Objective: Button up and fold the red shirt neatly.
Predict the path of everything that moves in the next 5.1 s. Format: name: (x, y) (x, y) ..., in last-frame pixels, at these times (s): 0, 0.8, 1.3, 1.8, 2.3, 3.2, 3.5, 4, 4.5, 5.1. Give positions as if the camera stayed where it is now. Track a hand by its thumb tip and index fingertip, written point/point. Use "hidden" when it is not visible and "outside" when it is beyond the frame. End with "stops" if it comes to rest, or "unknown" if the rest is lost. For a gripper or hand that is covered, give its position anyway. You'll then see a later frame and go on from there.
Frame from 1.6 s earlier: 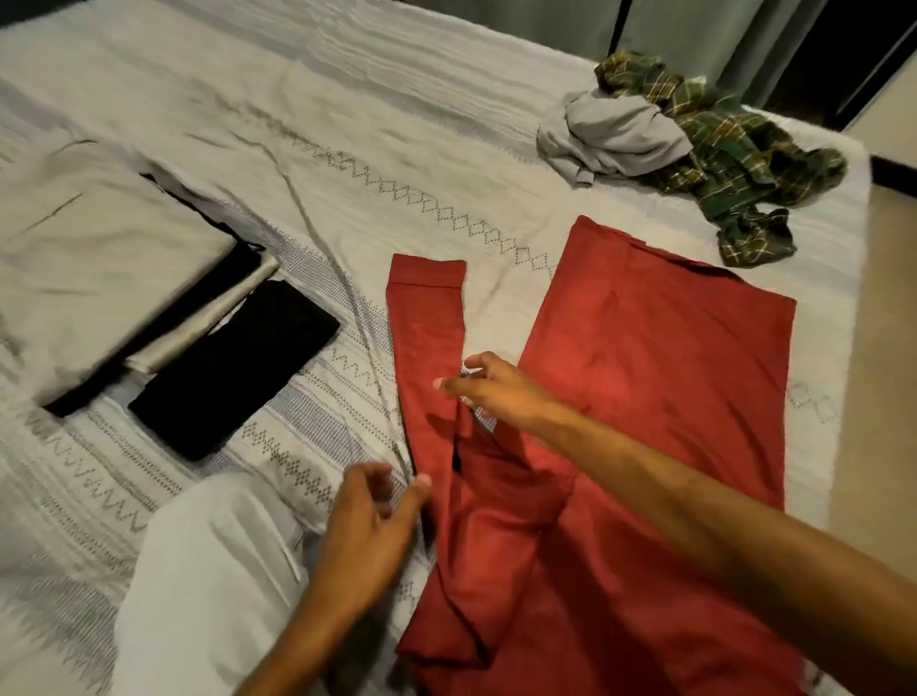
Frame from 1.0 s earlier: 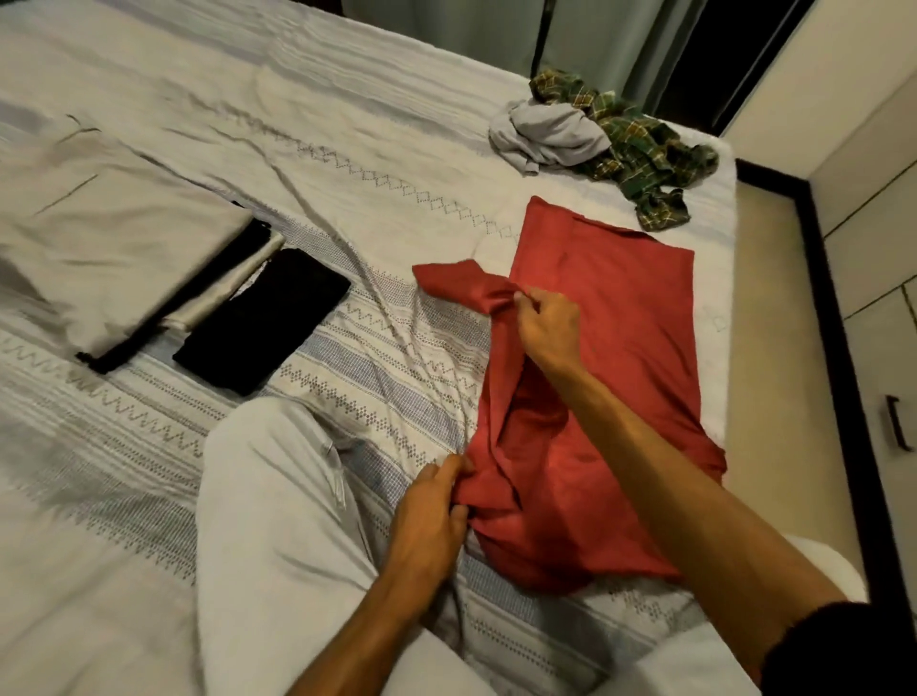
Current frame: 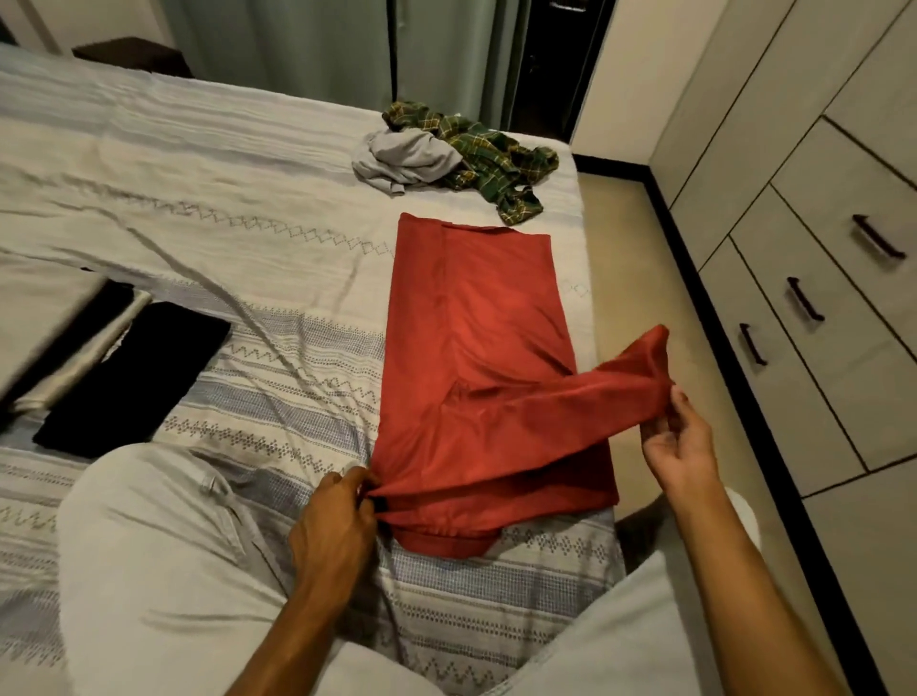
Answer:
red button-up shirt: (484, 380) (486, 382) (481, 365) (474, 358) (482, 362) (482, 353) (483, 355) (485, 358) (486, 361) (487, 367)
left hand: (361, 493)/(374, 479) (380, 490)/(397, 442) (476, 501)/(447, 413) (455, 476)/(445, 440) (435, 446)/(429, 456) (417, 449)/(414, 454) unknown
right hand: (668, 389)/(664, 385) (678, 454)/(698, 444) (585, 339)/(621, 284) (428, 265)/(434, 252) (450, 297)/(466, 296) (432, 258)/(425, 260) unknown

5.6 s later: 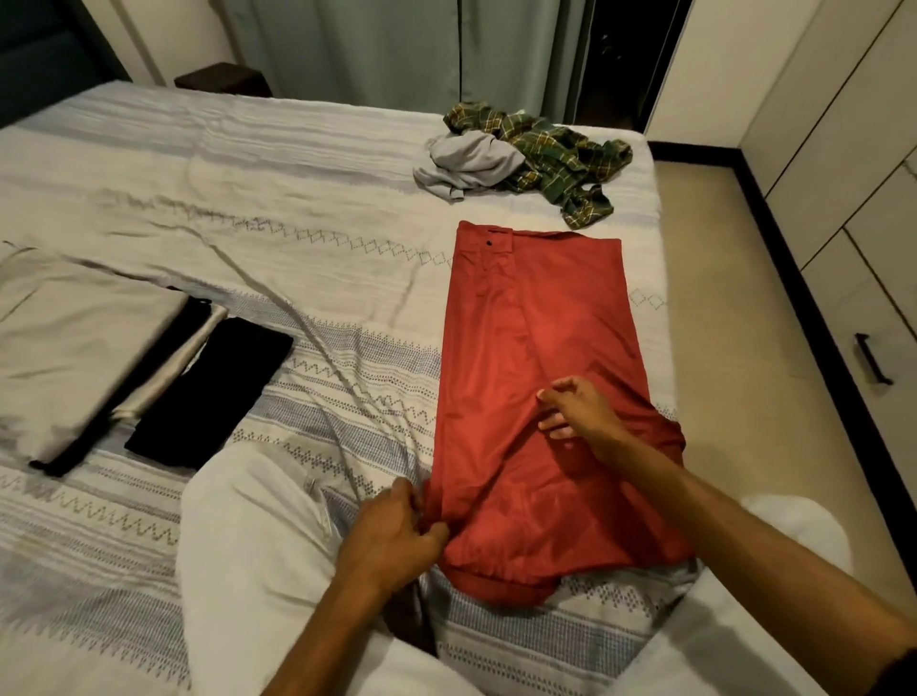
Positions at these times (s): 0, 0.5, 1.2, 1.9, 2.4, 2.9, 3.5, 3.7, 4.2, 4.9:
red button-up shirt: (545, 402) (547, 398) (544, 410) (550, 366) (512, 348) (506, 351) (505, 352) (502, 357) (504, 370) (501, 375)
left hand: (443, 522)/(422, 510) (510, 460)/(496, 416) (613, 382)/(638, 367) unknown
right hand: (542, 393)/(549, 391) (519, 416)/(522, 377) (636, 421)/(661, 401) (602, 369)/(609, 363) (542, 363)/(532, 393) (519, 388)/(516, 398) (521, 383)/(514, 403) (508, 433)/(509, 412) (515, 405)/(501, 378) (508, 402)/(497, 385)

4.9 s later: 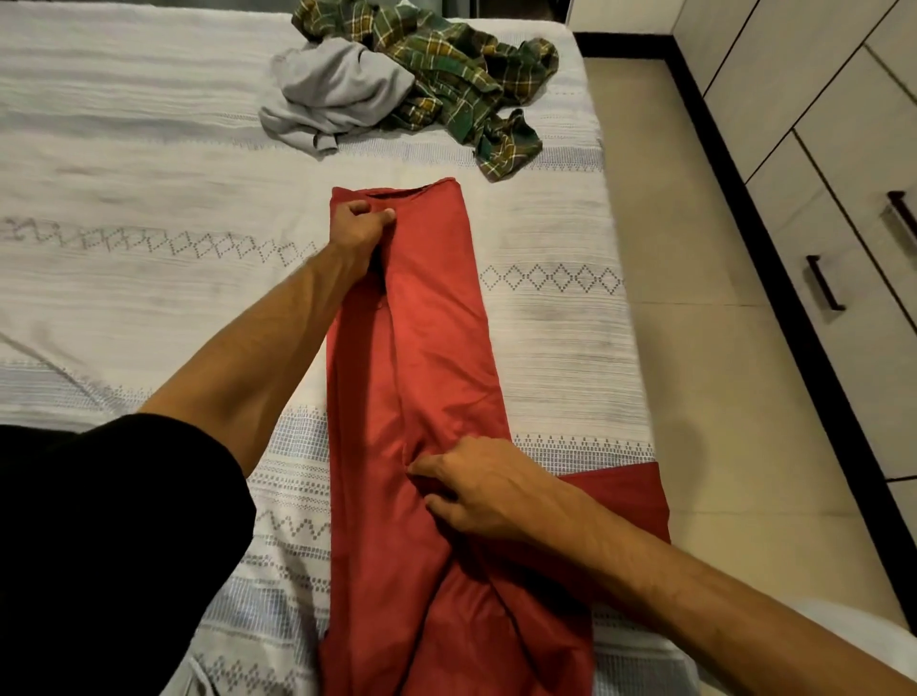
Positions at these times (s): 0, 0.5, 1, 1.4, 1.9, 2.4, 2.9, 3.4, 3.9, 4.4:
red button-up shirt: (418, 423) (429, 458) (429, 471) (412, 591) (395, 570) (408, 548) (416, 560) (419, 544) (412, 533) (420, 410)
left hand: (393, 215)/(383, 212) (441, 360)/(418, 375) (436, 424)/(418, 435) (422, 451)/(444, 487) (266, 684)/(268, 540) (261, 672)/(311, 590) outside/(217, 587) (294, 673)/(291, 571) (363, 599)/(356, 493) (425, 369)/(411, 313)
right hand: (426, 490)/(409, 458) (446, 510)/(443, 470) (609, 537)/(626, 525) (344, 594)/(402, 591) (446, 686)/(476, 583) outside outside outside/(510, 639) (493, 599)/(484, 534) (471, 376)/(508, 333)

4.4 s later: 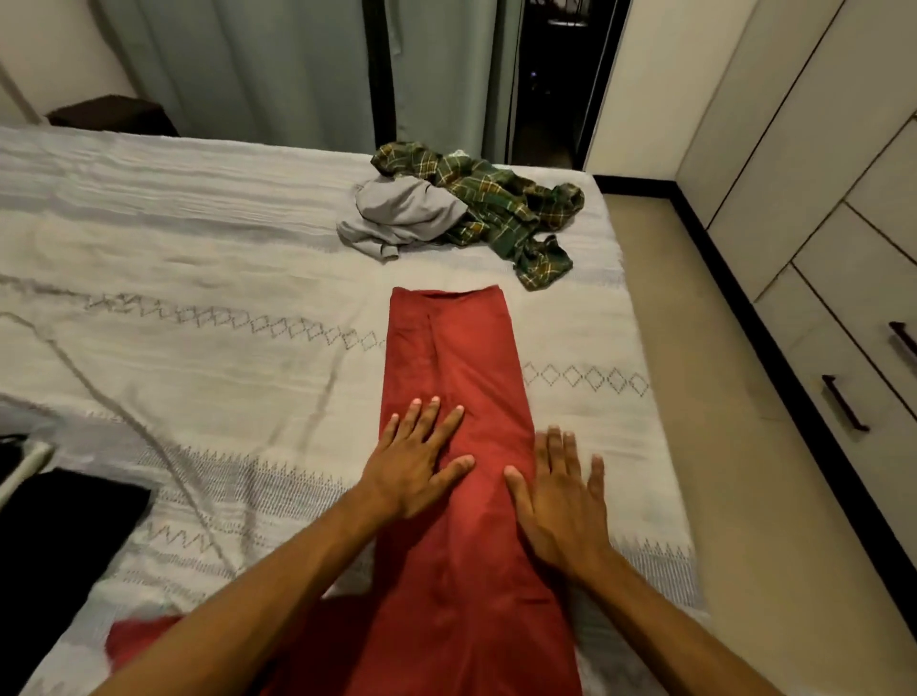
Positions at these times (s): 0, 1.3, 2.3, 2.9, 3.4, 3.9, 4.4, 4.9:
red button-up shirt: (461, 495) (455, 440) (463, 492) (456, 594) (450, 628) (441, 614) (443, 614) (449, 653)
left hand: (469, 455)/(458, 402) (445, 321)/(445, 286) (470, 371)/(463, 334) outside/(263, 609) (86, 689)/outside outside/(181, 609) (16, 612)/(48, 577) (164, 399)/(159, 384)
right hand: (513, 465)/(546, 427) (489, 298)/(502, 298) (487, 334)/(498, 305) outside/(398, 675) outside outside outside (447, 690)/(438, 689)

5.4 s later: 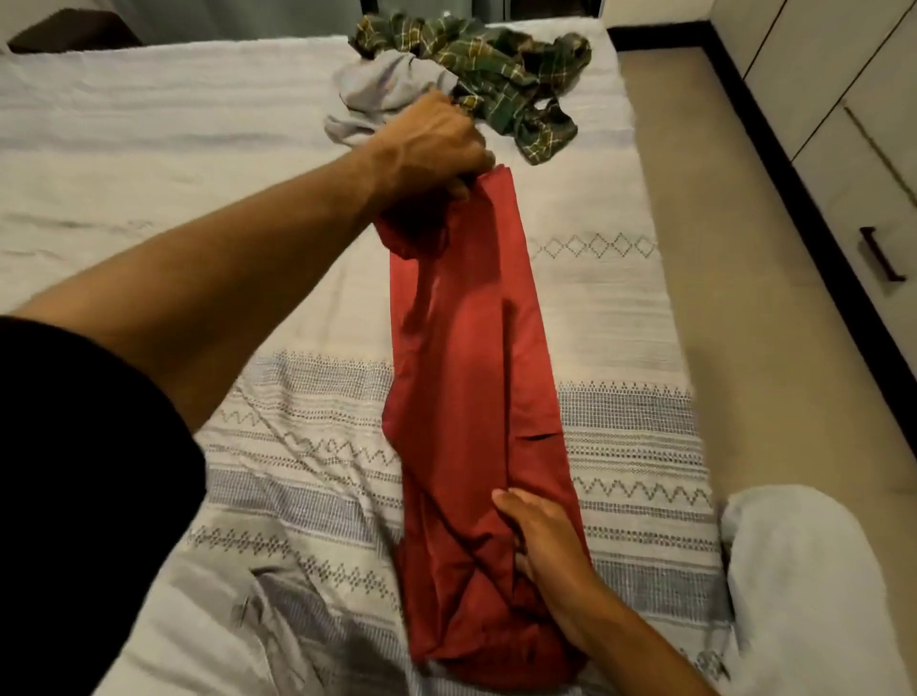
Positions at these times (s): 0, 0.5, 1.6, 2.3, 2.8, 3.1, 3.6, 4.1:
left hand: (469, 191)/(469, 163) (408, 306)/(390, 293) (405, 383)/(407, 375) (419, 402)/(420, 409) (430, 418)/(408, 427) (425, 404)/(415, 426) (425, 412)/(418, 430) (424, 414)/(410, 427)
right hand: (489, 495)/(482, 499) (479, 487)/(472, 495) (452, 236)/(471, 237) (481, 239)/(486, 233) (480, 215)/(494, 215) (479, 220)/(477, 221) (474, 226)/(485, 228) (458, 196)/(471, 202)

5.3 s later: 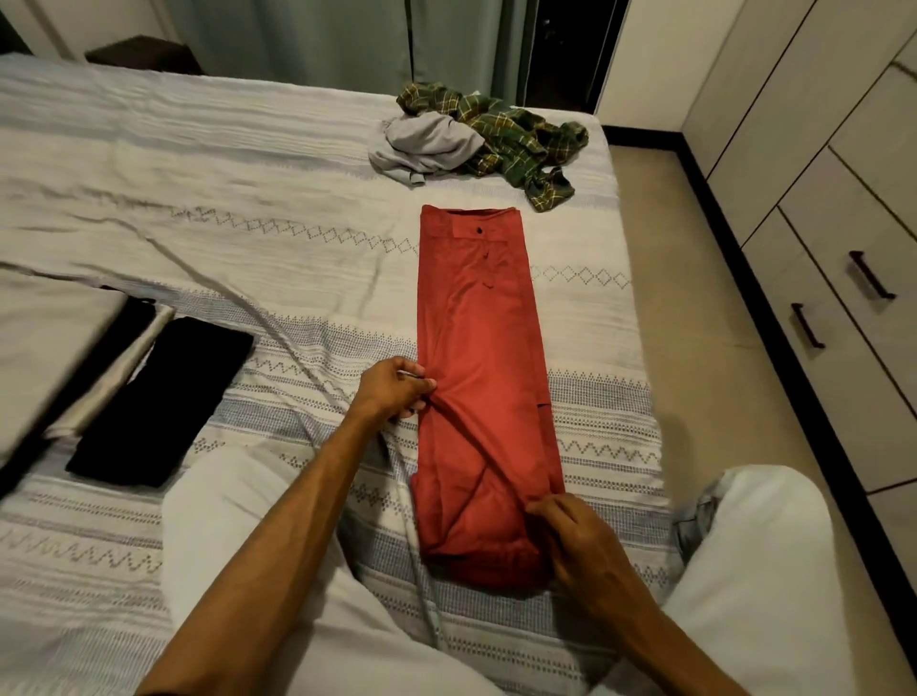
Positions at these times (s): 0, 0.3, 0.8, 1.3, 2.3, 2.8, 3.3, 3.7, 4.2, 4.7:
red button-up shirt: (481, 387) (485, 392) (485, 389) (492, 392) (491, 392) (487, 387) (490, 420) (498, 366) (478, 292) (478, 295)
left hand: (433, 387)/(419, 380) (463, 352)/(469, 324) (483, 438)/(494, 398) (466, 439)/(474, 388) (445, 474)/(467, 418) (458, 467)/(482, 417) (461, 498)/(485, 464) (448, 377)/(466, 380) (459, 241)/(460, 256) (462, 251)/(464, 263)
right hand: (542, 536)/(532, 513) (553, 473)/(548, 458) (512, 460)/(507, 417) (603, 433)/(594, 405) (532, 491)/(509, 431) (522, 468)/(489, 432) (531, 504)/(491, 469) (533, 366)/(509, 356) (498, 248)/(492, 251) (496, 255)/(496, 257)

